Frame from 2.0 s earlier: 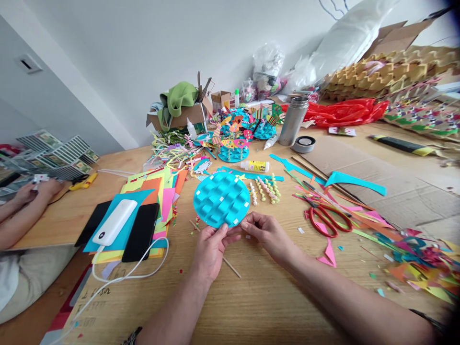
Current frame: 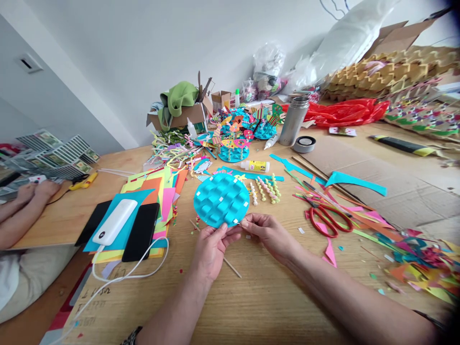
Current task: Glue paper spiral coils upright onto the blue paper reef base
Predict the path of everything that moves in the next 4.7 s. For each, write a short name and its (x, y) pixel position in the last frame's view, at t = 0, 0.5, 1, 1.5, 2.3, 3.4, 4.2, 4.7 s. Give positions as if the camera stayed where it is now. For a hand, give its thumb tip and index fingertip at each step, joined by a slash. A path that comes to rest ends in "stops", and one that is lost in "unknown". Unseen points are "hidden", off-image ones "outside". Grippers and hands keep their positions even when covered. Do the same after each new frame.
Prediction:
small white tape backing square: (239, 224) (241, 227) (246, 238) (253, 250) stops
left hand: (231, 223)/(233, 220) (225, 220)/(226, 217) (224, 220)/(225, 219) (225, 220)/(225, 219) (228, 222)/(229, 218) (226, 221)/(226, 219) (220, 225)/(226, 226) (236, 229)/(240, 222)
right hand: (240, 222)/(244, 230) (244, 225)/(248, 230) (257, 235)/(251, 242) (256, 232)/(246, 236) (251, 229)/(236, 217) (248, 239)/(240, 239) (259, 203)/(257, 207) (251, 210)/(250, 217)

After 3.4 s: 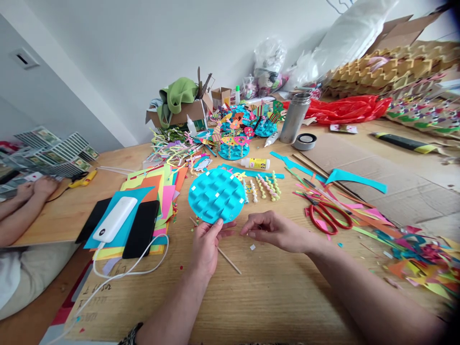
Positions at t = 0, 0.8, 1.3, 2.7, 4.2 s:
round blue woven paper reef base: (216, 196) (227, 202) (224, 200) (215, 199) (218, 200)
left hand: (226, 218)/(226, 216) (220, 223)/(226, 224) (236, 226)/(240, 219) (229, 221)/(227, 213) (231, 222)/(229, 216)
right hand: (248, 236)/(240, 236) (259, 200)/(257, 204) (251, 207)/(251, 215) (242, 224)/(233, 226) (239, 224)/(233, 227)

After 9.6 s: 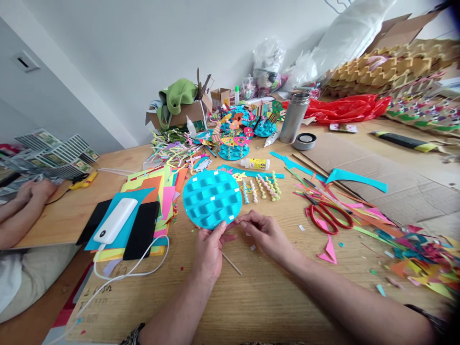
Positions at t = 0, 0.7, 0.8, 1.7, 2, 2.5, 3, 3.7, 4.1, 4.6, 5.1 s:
right hand: (240, 223)/(232, 224) (241, 222)/(233, 224) (241, 222)/(234, 224) (242, 223)/(233, 224) (242, 222)/(233, 224) (242, 222)/(232, 224) (243, 221)/(233, 223) (250, 217)/(243, 215) (247, 220)/(242, 222) stops

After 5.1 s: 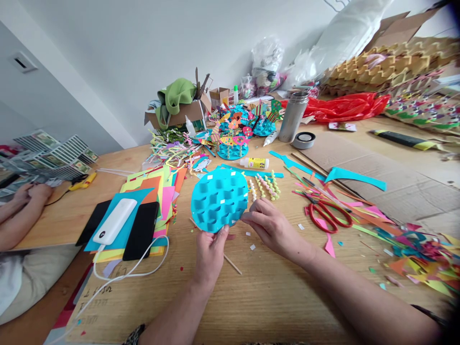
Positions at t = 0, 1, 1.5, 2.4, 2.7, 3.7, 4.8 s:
round blue woven paper reef base: (219, 199) (222, 201) (222, 201) (221, 200) (221, 201) (211, 198) (208, 200)
left hand: (229, 224)/(232, 218) (232, 224)/(234, 219) (231, 225)/(233, 218) (230, 224)/(233, 220) (230, 225)/(234, 221) (226, 220)/(225, 212) (224, 220)/(222, 213)
right hand: (249, 220)/(240, 223) (248, 221)/(239, 225) (249, 219)/(240, 222) (249, 219)/(241, 222) (249, 220)/(239, 223) (251, 222)/(239, 212) (241, 232)/(241, 236)

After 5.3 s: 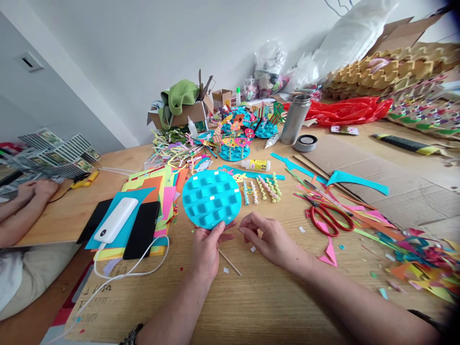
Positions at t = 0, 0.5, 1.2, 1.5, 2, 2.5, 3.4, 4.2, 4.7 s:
round blue woven paper reef base: (211, 199) (216, 201) (216, 200) (213, 200) (230, 207) (228, 196) (213, 197) (221, 196) (222, 196)
left hand: (228, 222)/(226, 214) (231, 224)/(230, 216) (230, 224)/(229, 216) (227, 222)/(224, 213) (227, 231)/(231, 223) (236, 230)/(239, 217) (225, 220)/(224, 216) (232, 222)/(233, 213) (232, 223)/(234, 213)
right hand: (243, 228)/(242, 230) (241, 225)/(241, 230) (243, 225)/(242, 229) (251, 215)/(249, 211) (265, 196)/(260, 206) (257, 204)/(256, 214) (252, 211)/(252, 202) (244, 224)/(240, 228) (245, 224)/(240, 227)

